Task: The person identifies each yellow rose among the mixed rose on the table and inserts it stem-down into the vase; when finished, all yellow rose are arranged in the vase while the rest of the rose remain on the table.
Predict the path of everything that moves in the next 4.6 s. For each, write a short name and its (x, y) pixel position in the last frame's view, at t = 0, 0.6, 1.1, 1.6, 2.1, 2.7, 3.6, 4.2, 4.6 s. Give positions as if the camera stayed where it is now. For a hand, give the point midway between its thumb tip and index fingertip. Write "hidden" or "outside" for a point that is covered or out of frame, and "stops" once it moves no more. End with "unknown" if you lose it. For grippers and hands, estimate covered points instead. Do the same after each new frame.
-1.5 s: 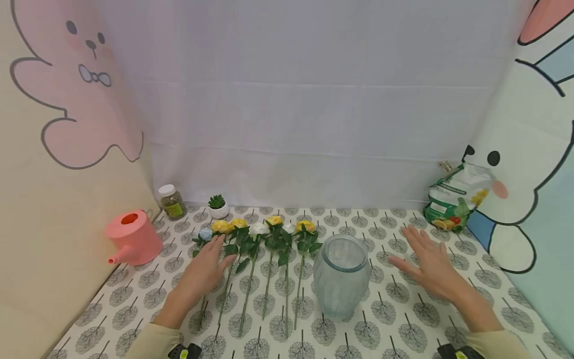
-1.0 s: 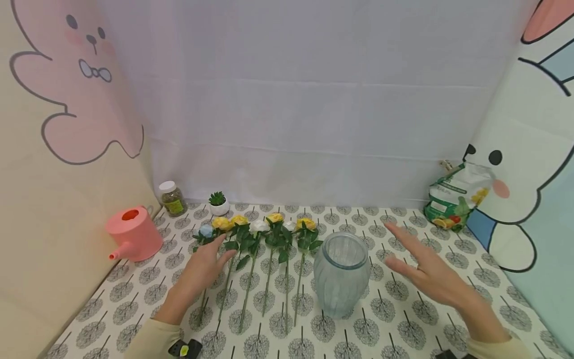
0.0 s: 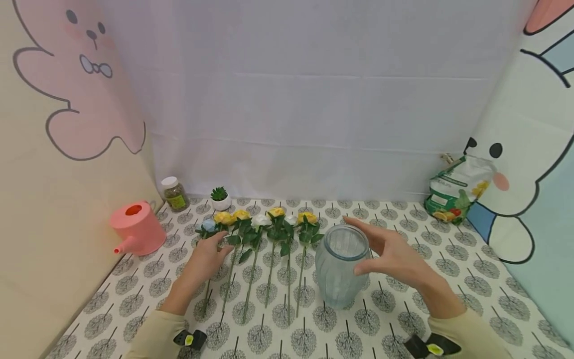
yellow rose with bare stem: (222, 226) (222, 226) (222, 226) (222, 226) (221, 228) (221, 229) (221, 237) (222, 228) (233, 212)
left hand: (227, 239) (225, 238) (219, 238) (219, 234) (221, 234) (220, 233) (220, 219) (220, 200) (220, 185)

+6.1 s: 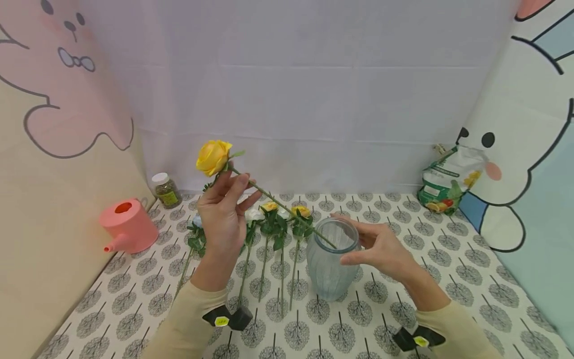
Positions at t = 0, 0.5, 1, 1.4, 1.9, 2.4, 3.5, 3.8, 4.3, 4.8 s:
yellow rose with bare stem: (259, 188) (291, 195) (307, 203) (307, 203) (315, 210) (325, 218) (335, 221) stops
left hand: (238, 174) (281, 181) (300, 185) (300, 184) (307, 189) (323, 201) (336, 204) (332, 208) (316, 204) (301, 209)

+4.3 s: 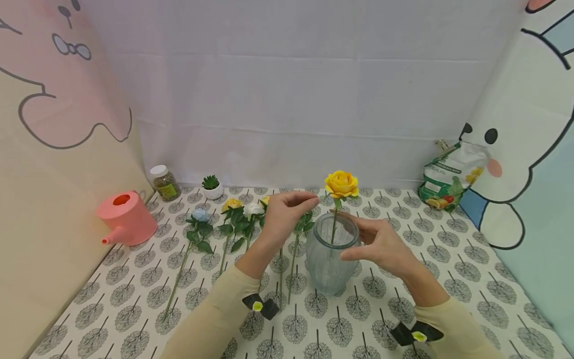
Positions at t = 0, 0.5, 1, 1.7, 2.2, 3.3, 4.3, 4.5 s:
yellow rose with leafy stem: (297, 239) (297, 239) (297, 239) (300, 237) (300, 222) (278, 204) (269, 178) (279, 180)
left hand: (316, 200) (301, 204) (298, 215) (296, 215) (300, 202) (269, 179) (232, 165) (245, 166)

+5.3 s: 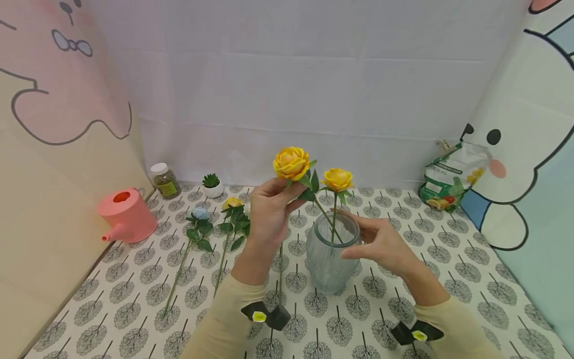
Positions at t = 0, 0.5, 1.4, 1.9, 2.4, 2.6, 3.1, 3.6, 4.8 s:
yellow rose with leafy stem: (313, 197) (322, 205) (329, 211) (329, 214) stops
left hand: (298, 182) (313, 189) (324, 194) (325, 199) (320, 201) (310, 199) (254, 184) (222, 205) (226, 212)

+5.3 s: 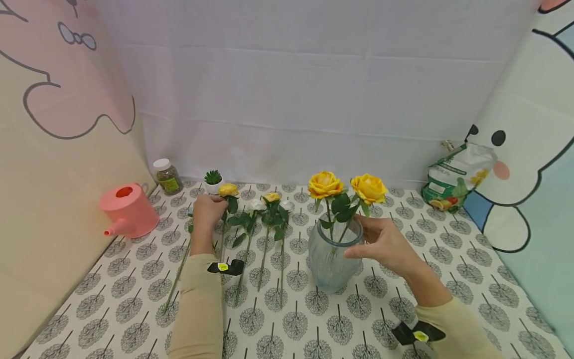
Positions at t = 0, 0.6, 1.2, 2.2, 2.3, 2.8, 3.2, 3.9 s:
yellow rose with pink-tinged center: (225, 221) (225, 212) (222, 189) (214, 172) (217, 172) (244, 177) (262, 184) (294, 195)
left hand: (224, 200) (221, 184) (199, 162) (181, 151) (184, 151) (213, 153) (232, 156) (272, 169)

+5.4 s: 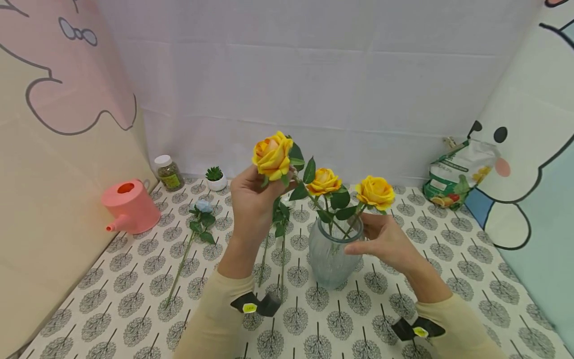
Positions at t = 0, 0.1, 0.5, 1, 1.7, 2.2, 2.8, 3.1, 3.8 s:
yellow rose with pink-tinged center: (303, 189) (303, 189) (309, 191) (317, 196) (323, 201) (323, 202) (331, 207) stops
left hand: (285, 167) (287, 167) (294, 170) (306, 173) (314, 180) (316, 180) (326, 189) (326, 191) (329, 200)

